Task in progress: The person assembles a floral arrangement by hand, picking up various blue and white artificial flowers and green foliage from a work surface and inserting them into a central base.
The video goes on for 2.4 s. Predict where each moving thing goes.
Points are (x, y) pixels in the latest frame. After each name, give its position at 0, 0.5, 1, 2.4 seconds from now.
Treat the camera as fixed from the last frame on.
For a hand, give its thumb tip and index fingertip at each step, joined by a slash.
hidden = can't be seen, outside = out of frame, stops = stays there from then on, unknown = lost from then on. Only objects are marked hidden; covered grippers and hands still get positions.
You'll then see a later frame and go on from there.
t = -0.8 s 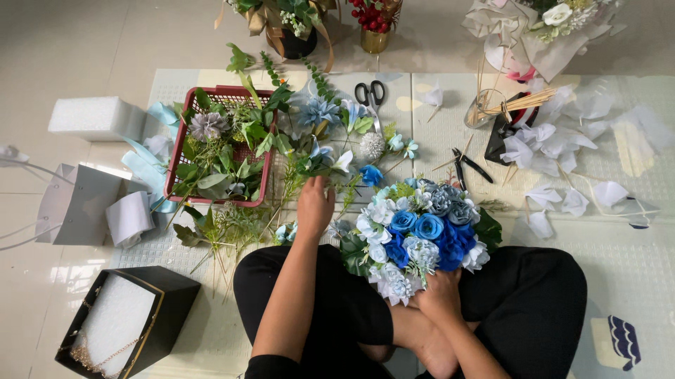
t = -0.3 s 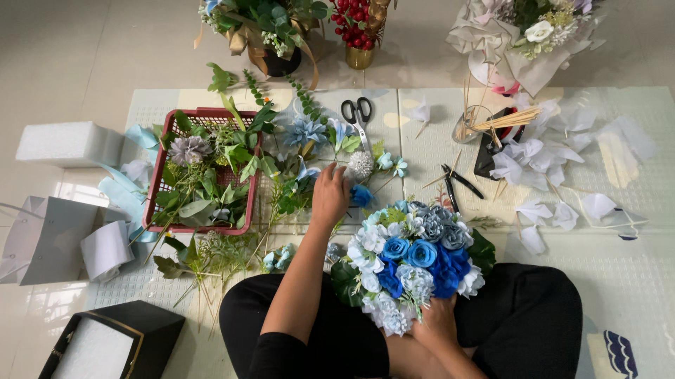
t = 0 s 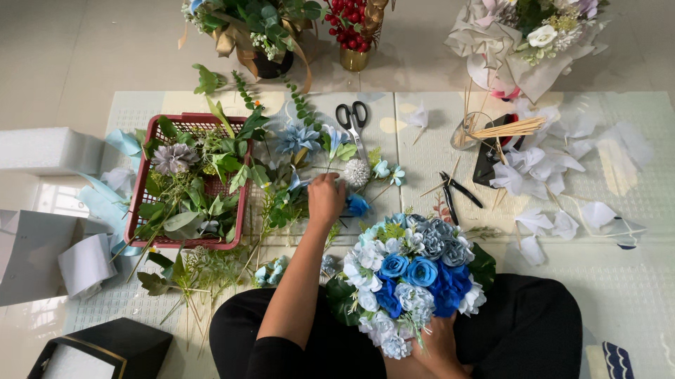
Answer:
white pompom flower: (356, 173) (356, 173) (352, 166) (424, 351)
left hand: (339, 182)/(335, 176) (323, 183)/(328, 168) (335, 179)/(340, 174) (416, 365)/(410, 369)
right hand: (409, 330)/(408, 311) (414, 330)/(412, 313) (401, 329)/(413, 326) (441, 358)/(439, 356)

